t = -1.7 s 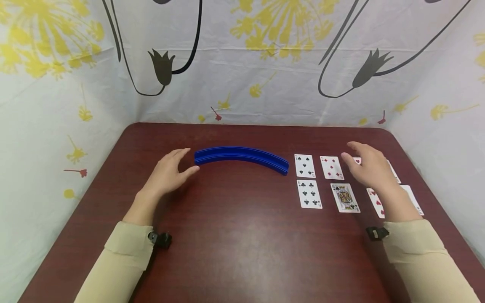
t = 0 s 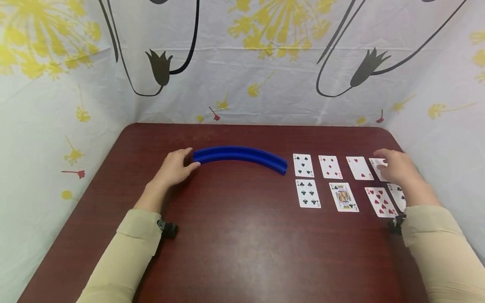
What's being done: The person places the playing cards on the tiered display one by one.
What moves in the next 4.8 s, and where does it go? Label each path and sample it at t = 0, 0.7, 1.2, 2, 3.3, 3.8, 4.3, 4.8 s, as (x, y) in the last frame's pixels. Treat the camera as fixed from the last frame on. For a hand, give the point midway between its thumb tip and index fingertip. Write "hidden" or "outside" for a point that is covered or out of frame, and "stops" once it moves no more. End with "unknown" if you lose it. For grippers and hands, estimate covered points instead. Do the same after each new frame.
ace of clubs playing card: (380, 169) (380, 169) (384, 169) (385, 169) (389, 163) (388, 155) (372, 145) (357, 144)
right hand: (382, 159) (385, 169) (385, 166) (385, 165) (400, 153) (400, 145) (388, 138) (374, 138)

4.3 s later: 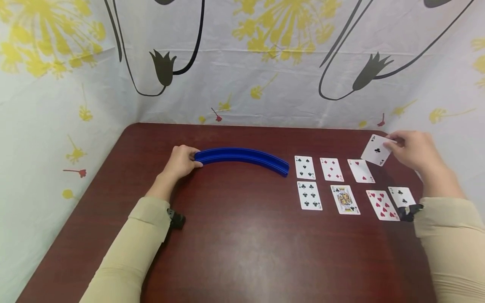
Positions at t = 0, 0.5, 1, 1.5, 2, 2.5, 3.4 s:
ace of clubs playing card: (377, 151) (364, 149) (354, 148) (344, 146) (332, 143) (322, 141) (306, 136)
right hand: (390, 142) (376, 141) (366, 140) (356, 138) (343, 134) (333, 133) (317, 128)

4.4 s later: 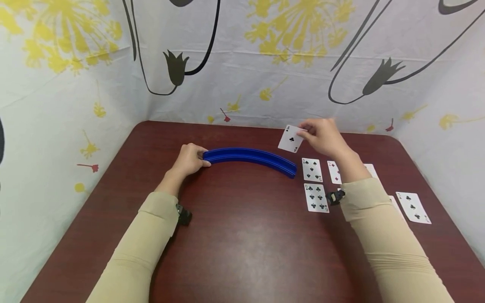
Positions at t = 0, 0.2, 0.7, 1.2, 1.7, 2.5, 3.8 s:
ace of clubs playing card: (292, 139) (289, 139) (281, 138) (271, 137) (263, 138) (245, 138) (226, 142)
right hand: (302, 131) (299, 131) (292, 130) (281, 129) (272, 129) (255, 131) (233, 134)

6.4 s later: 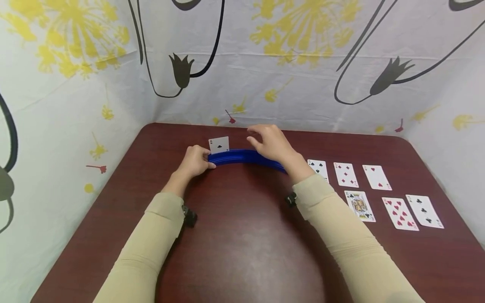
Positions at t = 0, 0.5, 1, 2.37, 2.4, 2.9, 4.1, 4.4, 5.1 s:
right hand: (251, 135) (262, 136) (270, 138) (300, 143) (301, 143) (315, 142) (340, 149) (345, 150) (356, 152)

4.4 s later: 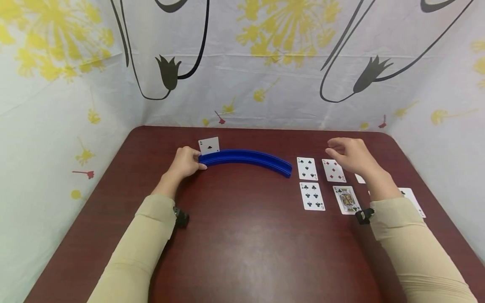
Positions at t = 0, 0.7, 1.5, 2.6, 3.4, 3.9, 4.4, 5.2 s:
three of clubs playing card: (411, 201) (411, 201) (411, 201) (411, 201) (410, 201) (412, 201) (415, 194) (400, 173)
right hand: (332, 147) (342, 148) (365, 156) (388, 176) (406, 196) (415, 193) (428, 182) (413, 164)

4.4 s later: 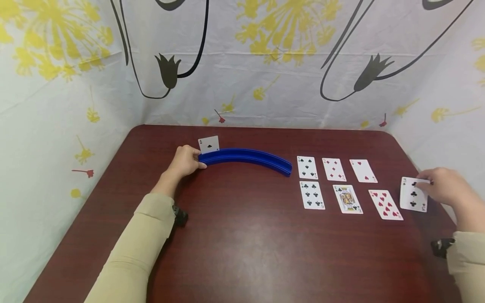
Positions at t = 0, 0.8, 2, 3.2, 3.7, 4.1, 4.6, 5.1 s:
three of clubs playing card: (414, 194) (399, 173) (355, 157) (331, 149) (323, 146) (316, 146) (305, 146) (292, 147)
right hand: (428, 181) (413, 164) (368, 149) (343, 140) (333, 137) (325, 137) (313, 137) (300, 138)

